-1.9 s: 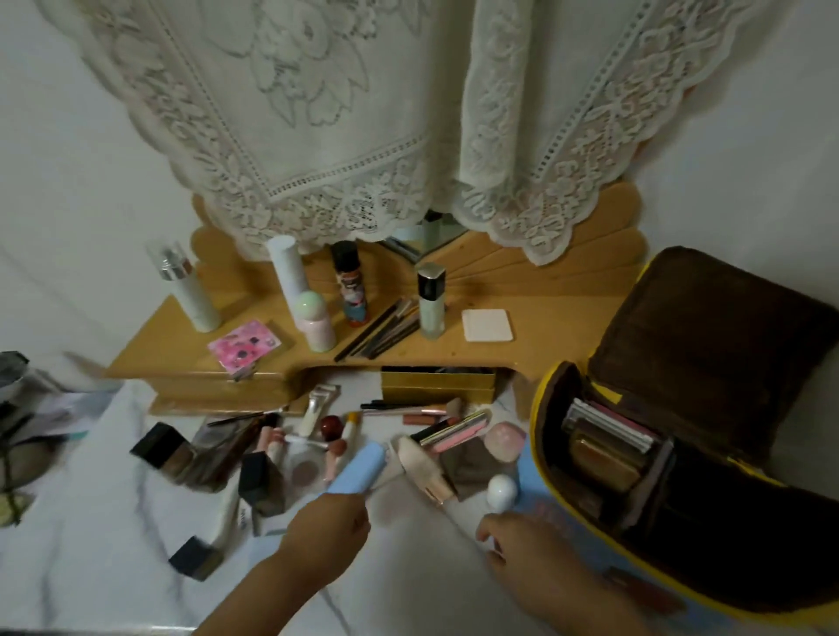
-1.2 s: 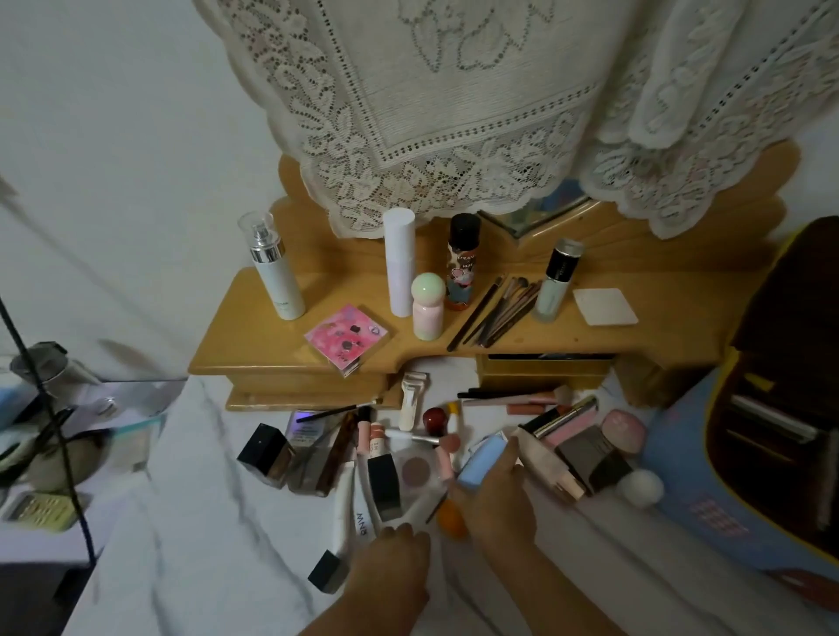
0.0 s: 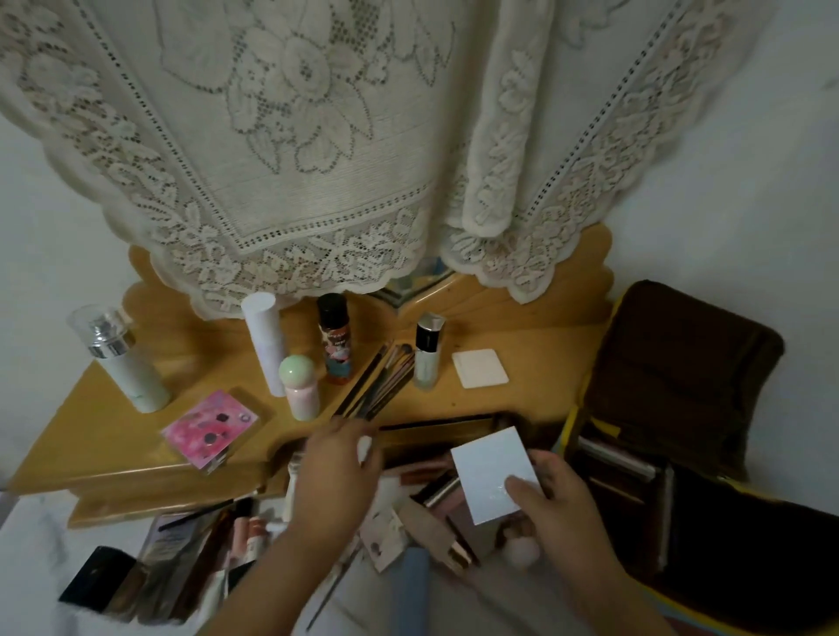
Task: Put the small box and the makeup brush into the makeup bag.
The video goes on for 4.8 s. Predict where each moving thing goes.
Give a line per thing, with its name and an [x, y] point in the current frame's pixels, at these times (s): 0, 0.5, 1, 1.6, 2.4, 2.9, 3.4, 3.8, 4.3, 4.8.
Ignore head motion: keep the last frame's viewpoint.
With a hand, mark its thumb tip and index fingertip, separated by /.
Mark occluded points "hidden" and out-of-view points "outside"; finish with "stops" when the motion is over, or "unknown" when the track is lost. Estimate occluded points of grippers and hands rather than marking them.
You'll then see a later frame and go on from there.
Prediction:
white rectangular palette: [496, 475] [495, 481] [461, 516] [666, 547] [593, 490] [598, 502] [606, 506] [617, 506] [603, 498] [628, 501]
pink patterned palette: [210, 428] [225, 419] [219, 427] [629, 521] [598, 501] hidden hidden hidden hidden [626, 515]
left hand: [375, 439]/[379, 425] [227, 438]/[197, 423] [227, 413]/[207, 419] [629, 504]/[617, 473] [601, 454]/[587, 426] [594, 471]/[583, 455] [603, 495]/[615, 490] [609, 484]/[610, 475] [597, 479]/[583, 471] [621, 479]/[613, 448]
right hand: [505, 475]/[509, 451] [498, 484]/[503, 458] [467, 533]/[471, 503] [659, 528]/[645, 515] [596, 492]/[589, 469] [618, 581]/[626, 528] [610, 574]/[629, 517] [630, 518]/[634, 485] [640, 568]/[645, 533] [640, 500]/[628, 480]

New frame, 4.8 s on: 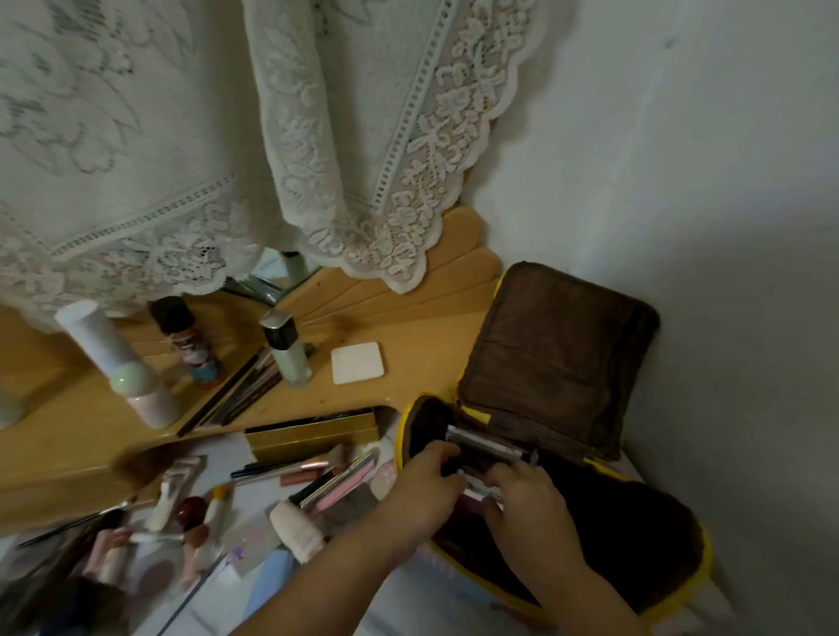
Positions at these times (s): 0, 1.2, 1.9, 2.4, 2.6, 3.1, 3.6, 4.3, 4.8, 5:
pink patterned palette: [467, 505] [449, 505] stops
dark brown makeup compact: hidden [331, 513] [334, 515] [342, 476] [335, 478] [466, 481] [458, 511] hidden hidden hidden
left hand: [455, 468]/[460, 436] [176, 603]/[206, 581] [238, 545]/[248, 545] [260, 538]/[271, 535] [288, 510]/[304, 507] [420, 458]/[424, 424] [414, 457]/[425, 433] [260, 521]/[273, 519] [196, 560]/[196, 548] [196, 546]/[210, 525]
right hand: [480, 488]/[476, 468] [319, 570]/[320, 543] [344, 513]/[359, 465] [336, 518]/[333, 484] [343, 468]/[344, 432] [461, 497]/[455, 460] [491, 576]/[483, 539] [365, 559]/[355, 553] [326, 346]/[349, 339] [332, 366]/[370, 336]

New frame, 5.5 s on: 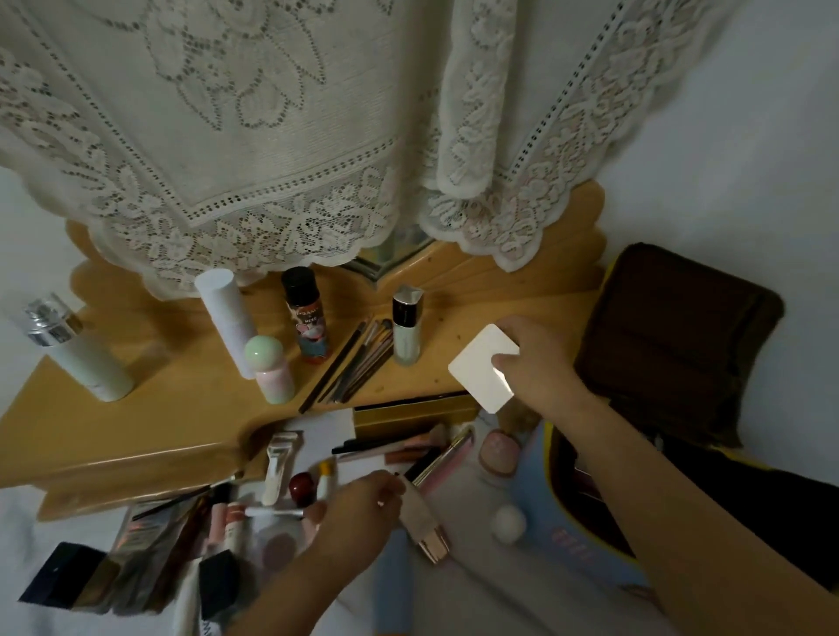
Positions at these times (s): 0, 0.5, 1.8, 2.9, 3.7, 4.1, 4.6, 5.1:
cream square compact: [486, 367] [602, 502] [607, 528] stops
small pale pink floral box: [368, 514] [368, 514] [370, 516] [521, 472] [620, 487] [631, 510] [617, 528] [606, 516]
beige bottle with rose-gold cap: [421, 521] [421, 521] [410, 506] [629, 509] [686, 520] [692, 530] [693, 539] [690, 542]
left hand: [395, 494]/[409, 492] [548, 460]/[543, 445] [347, 529]/[357, 518] [519, 451]/[531, 449] [616, 466]/[634, 459] [619, 507]/[638, 502] [595, 502]/[596, 496] [581, 497]/[573, 502]
right hand: [496, 352]/[488, 323] [624, 489]/[615, 476] [415, 515]/[429, 494] [606, 507]/[630, 487] [696, 506]/[688, 502] [708, 497]/[700, 483] [710, 525]/[700, 520] [669, 515]/[655, 513]

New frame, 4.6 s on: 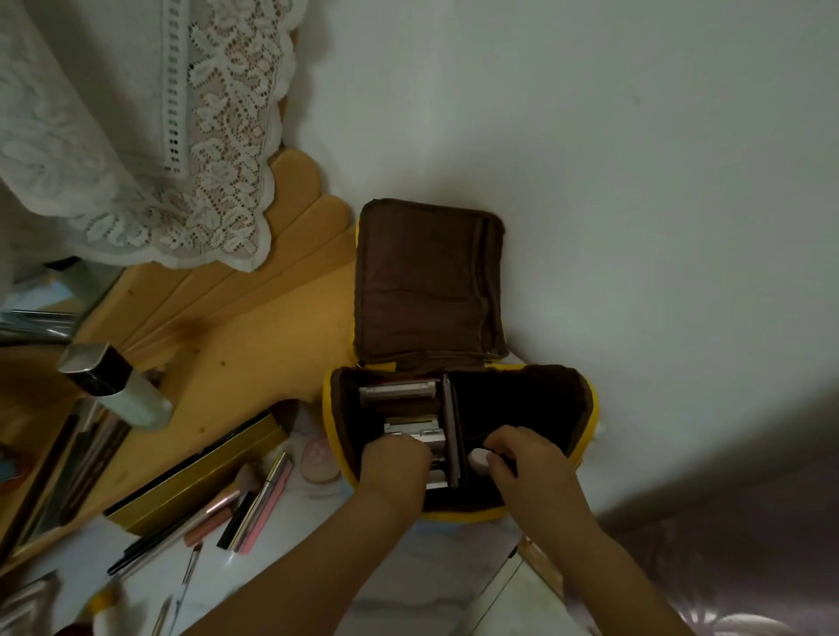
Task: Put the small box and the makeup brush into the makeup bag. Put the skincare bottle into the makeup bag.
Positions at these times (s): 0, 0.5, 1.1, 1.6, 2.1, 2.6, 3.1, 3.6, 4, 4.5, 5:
frosted pump bottle with clear cap: outside outside outside outside outside outside outside outside outside [300, 630] [453, 465]
tall white cylindrical bottle: outside outside outside outside outside outside outside outside outside outside [635, 472]
left hand: [408, 465]/[413, 457] [368, 486]/[372, 489] outside outside outside outside outside unknown
right hand: [486, 444]/[480, 442] [452, 455]/[437, 462] outside outside outside outside outside outside outside outside/[430, 567] [601, 449]/[640, 377]

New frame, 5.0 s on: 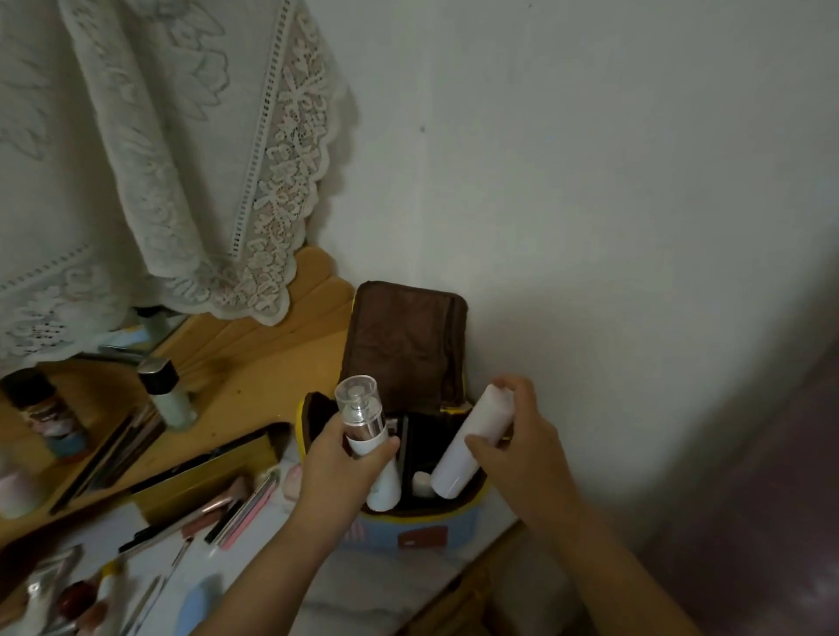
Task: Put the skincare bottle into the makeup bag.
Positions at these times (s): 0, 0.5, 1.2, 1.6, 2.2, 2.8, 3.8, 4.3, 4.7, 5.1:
blue tube with orange cap: [193, 611] [193, 611] [193, 611] [193, 611] [193, 611] [193, 611] [193, 611] outside [241, 597] [423, 459]
frosted pump bottle with clear cap: [368, 442] [387, 380] [415, 382] [462, 386] [445, 426] [447, 423] [452, 430] stops
tall white cylindrical bottle: [472, 441] [435, 397] [423, 398] [430, 411] [421, 413] [429, 420] stops
left hand: [394, 438]/[381, 420] [409, 376]/[398, 358] [427, 383]/[426, 357] [444, 426]/[458, 383] [426, 409]/[428, 388] [408, 417]/[404, 397] outside [127, 630]/[142, 616] [215, 545]/[230, 533] [294, 478]/[293, 451]
right hand: [463, 433]/[482, 382] [432, 395]/[443, 359] [424, 348]/[428, 325] [447, 362]/[465, 325] [429, 457]/[436, 422] [433, 432]/[430, 407] [272, 626]/[273, 605] outside/[198, 567] [224, 572]/[254, 529] [423, 441]/[438, 411]

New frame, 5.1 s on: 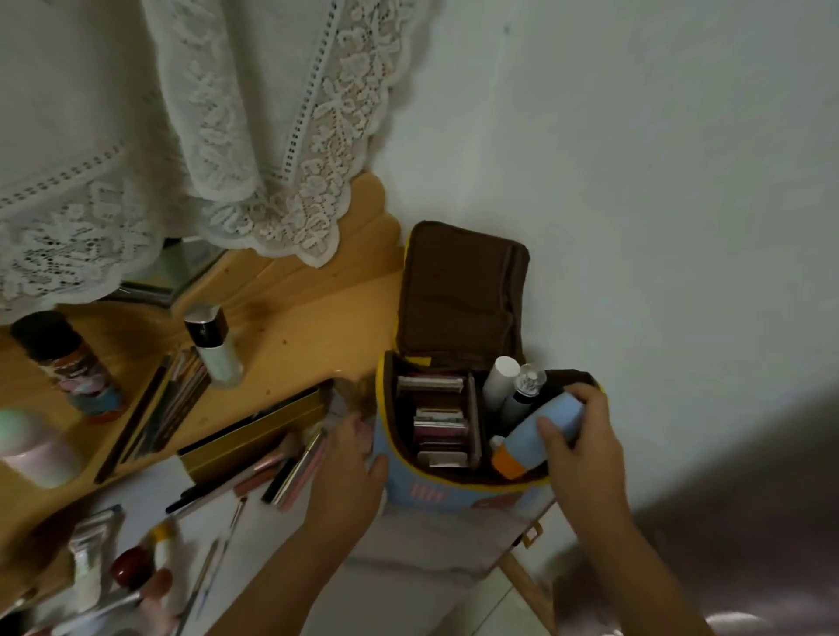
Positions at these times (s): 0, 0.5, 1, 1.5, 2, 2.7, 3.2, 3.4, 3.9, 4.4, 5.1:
blue tube with orange cap: [539, 434] [529, 429] [498, 447] [502, 432] stops
pale green bottle with black cap: [214, 345] [214, 345] [214, 345] [214, 345] [214, 345] [214, 345] [214, 345] [214, 345] [214, 348] [286, 363] [517, 393]
left hand: [381, 446]/[372, 415] [398, 420]/[392, 401] [403, 430]/[385, 398] [400, 432]/[386, 403] [401, 437]/[385, 416] [401, 439]/[395, 412] [289, 481]/[299, 462] [197, 511]/[208, 492] [122, 548]/[115, 564] [232, 482]/[244, 473] [348, 483]/[354, 476]
right hand: [540, 415]/[556, 383] [534, 407]/[536, 375] [487, 452]/[485, 433] [490, 450]/[495, 435] [484, 435]/[492, 427] [495, 437]/[500, 416] [382, 463]/[377, 476] [278, 444]/[264, 448] [185, 340]/[188, 301] [258, 348]/[268, 299] [513, 387]/[511, 355]

